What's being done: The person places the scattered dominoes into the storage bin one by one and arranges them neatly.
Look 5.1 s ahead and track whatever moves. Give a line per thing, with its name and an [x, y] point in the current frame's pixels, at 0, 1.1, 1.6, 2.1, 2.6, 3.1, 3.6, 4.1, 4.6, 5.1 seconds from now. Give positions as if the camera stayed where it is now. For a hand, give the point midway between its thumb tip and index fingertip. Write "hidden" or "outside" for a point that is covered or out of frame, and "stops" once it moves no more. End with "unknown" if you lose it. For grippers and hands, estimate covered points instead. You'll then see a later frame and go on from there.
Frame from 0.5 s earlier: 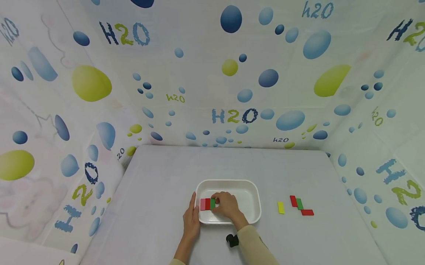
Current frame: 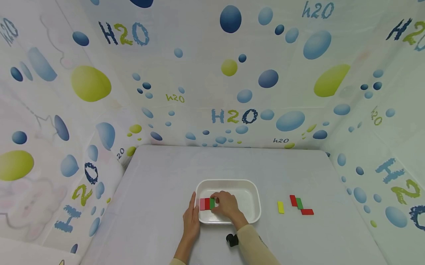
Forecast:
right hand: [206, 204] [207, 203] [210, 196] [220, 187] [254, 180] [296, 188] [313, 203] [308, 213] [305, 213] [304, 212]

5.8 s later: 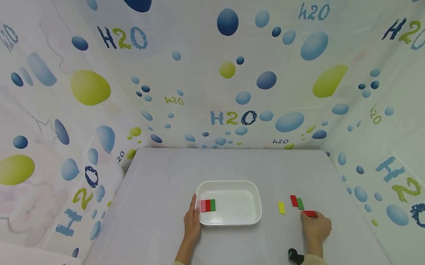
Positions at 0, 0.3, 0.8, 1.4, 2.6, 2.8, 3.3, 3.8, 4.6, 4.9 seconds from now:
red domino: [309, 213] [311, 214] [315, 213] [314, 198] [270, 182] [262, 182] [243, 186] [229, 193] [220, 200] [219, 202]
right hand: [305, 214] [307, 215] [311, 213] [310, 198] [264, 181] [256, 182] [237, 186] [223, 193] [213, 201] [212, 202]

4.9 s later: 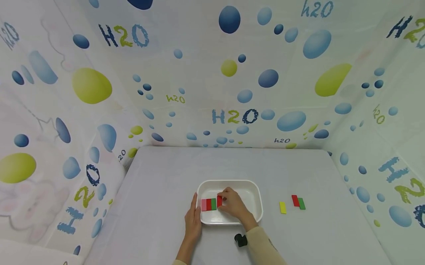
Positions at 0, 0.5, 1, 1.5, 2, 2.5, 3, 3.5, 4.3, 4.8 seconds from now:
right hand: [213, 201] [212, 203] [212, 203] [212, 204] [212, 203] [212, 203] [213, 201] [225, 190] [268, 191] [275, 202]

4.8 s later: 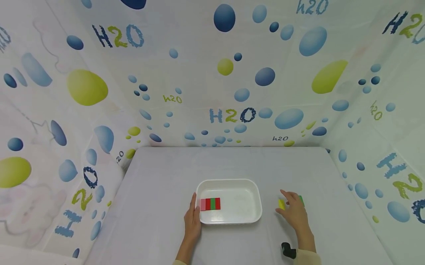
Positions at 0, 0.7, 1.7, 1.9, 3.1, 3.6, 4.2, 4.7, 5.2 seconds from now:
yellow domino: [282, 205] [282, 205] [282, 205] [283, 205] [285, 197] [280, 188] [258, 186] [239, 190] [230, 195]
right hand: [274, 200] [277, 206] [276, 206] [276, 206] [280, 198] [274, 189] [251, 187] [232, 191] [223, 196]

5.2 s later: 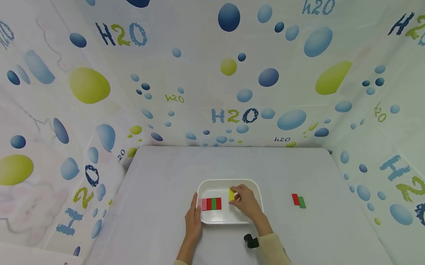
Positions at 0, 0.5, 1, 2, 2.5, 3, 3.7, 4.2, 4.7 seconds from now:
yellow domino: [232, 195] [227, 199] [224, 201] stops
right hand: [224, 196] [219, 200] [216, 202] [216, 204] [216, 204] [217, 204] [217, 204] [218, 203] [223, 193]

